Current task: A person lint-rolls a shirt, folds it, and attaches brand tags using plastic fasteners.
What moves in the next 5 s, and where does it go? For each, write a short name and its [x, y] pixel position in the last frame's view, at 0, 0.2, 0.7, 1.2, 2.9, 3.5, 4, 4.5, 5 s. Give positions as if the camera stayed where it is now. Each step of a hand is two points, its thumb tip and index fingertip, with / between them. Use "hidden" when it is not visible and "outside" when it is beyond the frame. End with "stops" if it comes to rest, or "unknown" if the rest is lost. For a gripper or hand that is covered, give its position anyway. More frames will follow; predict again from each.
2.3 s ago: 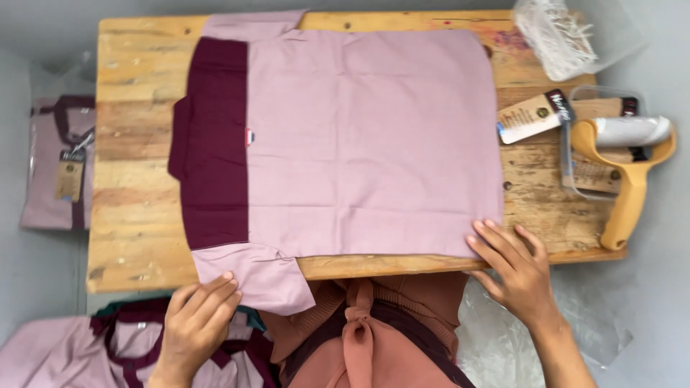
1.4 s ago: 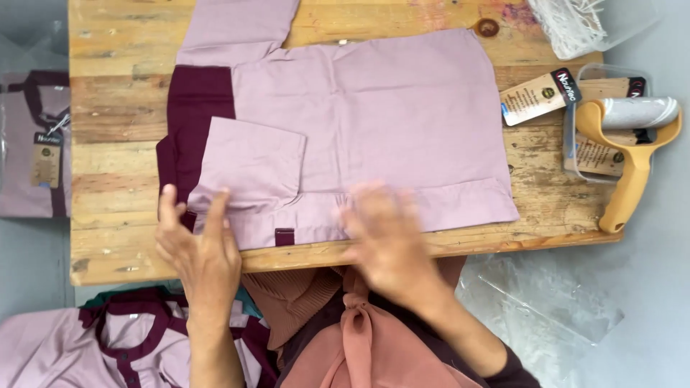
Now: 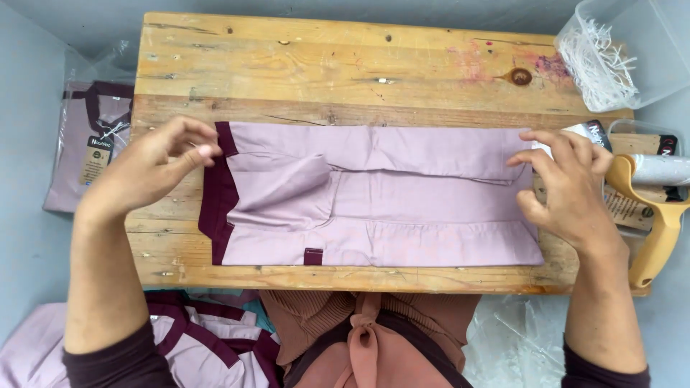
lilac shirt with maroon collar: [372, 194] [368, 197] [373, 197] [362, 199] [498, 83] [403, 198] [401, 187] [393, 190] [396, 191]
left hand: [208, 152]/[217, 140] [228, 151]/[216, 131] [227, 126]/[221, 100] [478, 145]/[489, 121] [393, 45]/[395, 36] [367, 295]/[377, 266] [405, 228]/[373, 181] [394, 156]/[393, 153] [393, 165]/[389, 165]
right hand: [532, 196]/[512, 168] [452, 173]/[443, 150] [566, 192]/[564, 175] [504, 250]/[526, 259] [567, 151]/[574, 143] [449, 288]/[429, 268] [408, 218]/[438, 177] [399, 167]/[406, 164] [400, 167]/[410, 168]

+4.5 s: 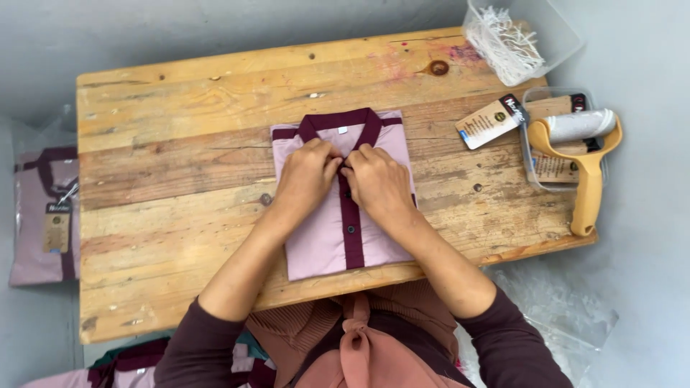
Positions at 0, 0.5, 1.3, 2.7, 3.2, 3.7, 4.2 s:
white tag string: hidden hidden hidden outside outside [346, 149] [341, 158]
left hand: [340, 162]/[339, 159] [340, 171]/[337, 172] [339, 177]/[346, 153] [332, 183]/[343, 156] [332, 159]/[341, 138] [347, 163]/[343, 153] [331, 153]/[332, 147]
right hand: [345, 171]/[352, 167] [346, 171]/[354, 170] [514, 21]/[510, 17] outside outside [362, 133]/[349, 109] [351, 145]/[334, 113]

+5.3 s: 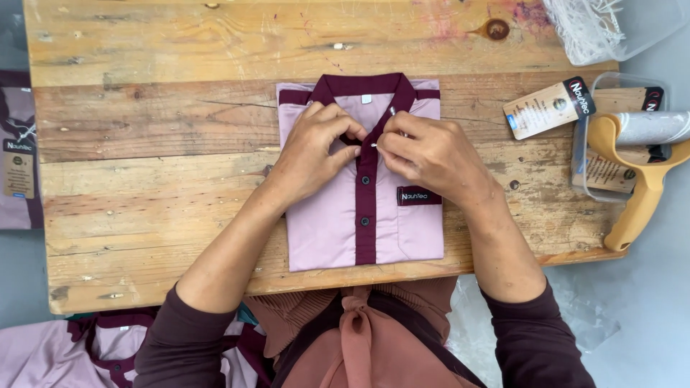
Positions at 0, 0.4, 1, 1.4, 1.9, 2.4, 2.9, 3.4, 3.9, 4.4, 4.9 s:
cardboard brand tag: [548, 108] [548, 108] [548, 108] [548, 108] [548, 108] [548, 108] [534, 109] [425, 165] [327, 215] stops
white tag string: [375, 143] [374, 142] [374, 139] [372, 141] [363, 140] [380, 143] [376, 144] [355, 154] [350, 149] [351, 147] [357, 148]
left hand: [360, 149]/[363, 138] [364, 151]/[365, 140] [356, 139]/[350, 140] [351, 132]/[343, 113] [319, 131]/[324, 131] [316, 153]/[331, 147] [332, 154]/[329, 152] [302, 114]/[316, 132] [329, 171]/[339, 159] [345, 150]/[343, 150] [357, 146]/[356, 144]
right hand: [378, 144]/[392, 154] [374, 142]/[391, 153] [389, 141]/[382, 131] [385, 149]/[382, 114] [394, 143]/[392, 142] [561, 144]/[547, 100] [538, 118]/[515, 113] [345, 188]/[347, 203] [361, 146]/[355, 132] [353, 149]/[359, 145] [361, 146]/[346, 133]

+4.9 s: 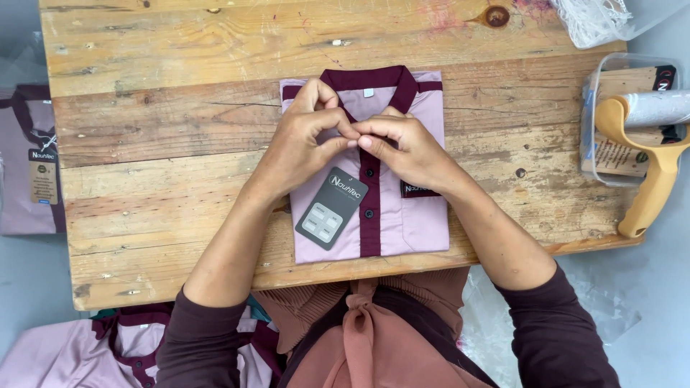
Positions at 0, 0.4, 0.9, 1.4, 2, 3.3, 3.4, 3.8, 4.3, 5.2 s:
cardboard brand tag: [331, 208] [331, 208] [325, 176] [333, 170] [330, 168] [329, 179] [331, 179] [351, 188] [345, 189] [357, 169]
white tag string: [357, 140] [353, 139] [356, 137] [350, 140] [350, 139] [351, 150] [350, 150] [349, 153] [348, 154] [352, 132]
left hand: [356, 138]/[355, 136] [353, 133]/[346, 140] [335, 179]/[327, 160] [341, 152]/[338, 132] [325, 114]/[342, 133] [337, 142]/[347, 137] [335, 145]/[346, 139] [345, 153]/[350, 137] [345, 154]/[344, 141] [321, 135]/[331, 130]
right hand: [360, 139]/[345, 126] [353, 139]/[355, 139] [360, 140]/[360, 139] [353, 140]/[356, 144] [351, 137]/[355, 143] [356, 153]/[358, 147] [355, 150]/[358, 150] [351, 150]/[359, 151] [348, 153]/[358, 150] [379, 128]/[380, 132]

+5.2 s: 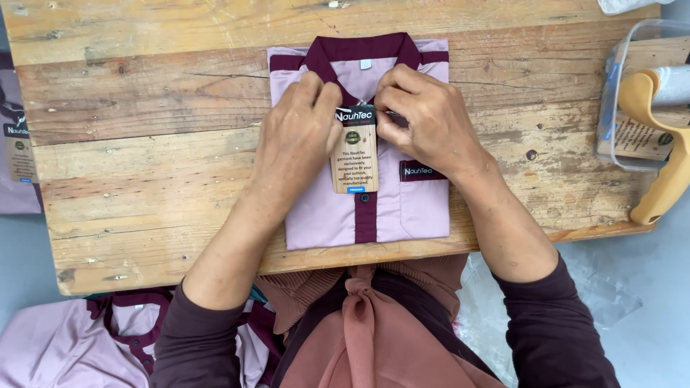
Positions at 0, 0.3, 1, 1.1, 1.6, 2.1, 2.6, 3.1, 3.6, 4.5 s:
cardboard brand tag: [355, 150] [350, 150] [351, 147] [353, 146] [363, 152] [361, 141] [363, 144] [349, 158] [350, 159] [377, 120]
white tag string: [350, 109] [345, 108] [338, 107] [335, 104] [385, 99] [370, 89] [390, 74] [398, 68] [406, 78] [414, 91]
left hand: [316, 112]/[327, 106] [314, 105]/[323, 98] [309, 108]/[305, 105] [308, 104]/[317, 96] [358, 100]/[370, 91] [372, 56]/[382, 67] [393, 62]/[388, 17] [400, 69]/[392, 36] [404, 84]/[393, 46] [392, 111]/[399, 109]
right hand: [380, 105]/[382, 109] [379, 104]/[383, 111] [380, 105]/[385, 111] [382, 105]/[385, 111] [415, 70]/[416, 77] [397, 91]/[407, 94] [403, 88]/[406, 86] [394, 83]/[405, 79] [419, 65]/[421, 57] [416, 89]/[422, 92]

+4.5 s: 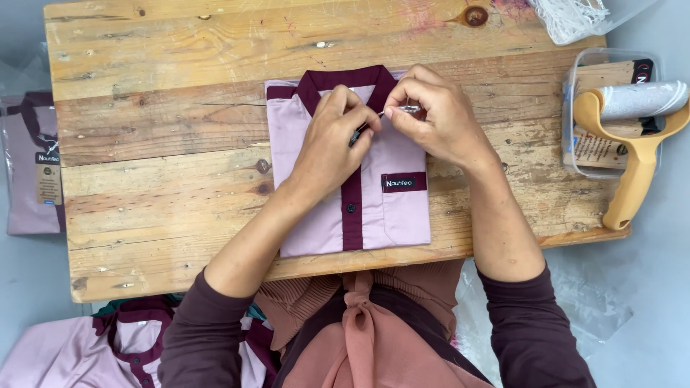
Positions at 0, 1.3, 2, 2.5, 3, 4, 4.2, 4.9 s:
cardboard brand tag: [356, 137] hidden [338, 144] [325, 158] [334, 144] [337, 155] [335, 149] [323, 167]
white tag string: [386, 112] [336, 130] [344, 124] [334, 127] [347, 122] [348, 124] [341, 118] [334, 120]
left hand: [369, 129]/[374, 127] [328, 131]/[329, 128] [338, 121]/[337, 121] [323, 124]/[322, 121] [335, 110]/[336, 114] [343, 130]/[316, 109] [335, 122]/[306, 104] [334, 122]/[301, 107]
right hand: [388, 110]/[394, 112] [338, 136]/[345, 142] [345, 122]/[348, 124] [332, 139]/[337, 145] [346, 115]/[347, 121] [344, 134]/[374, 110] [345, 123]/[357, 120] [337, 123]/[341, 124]

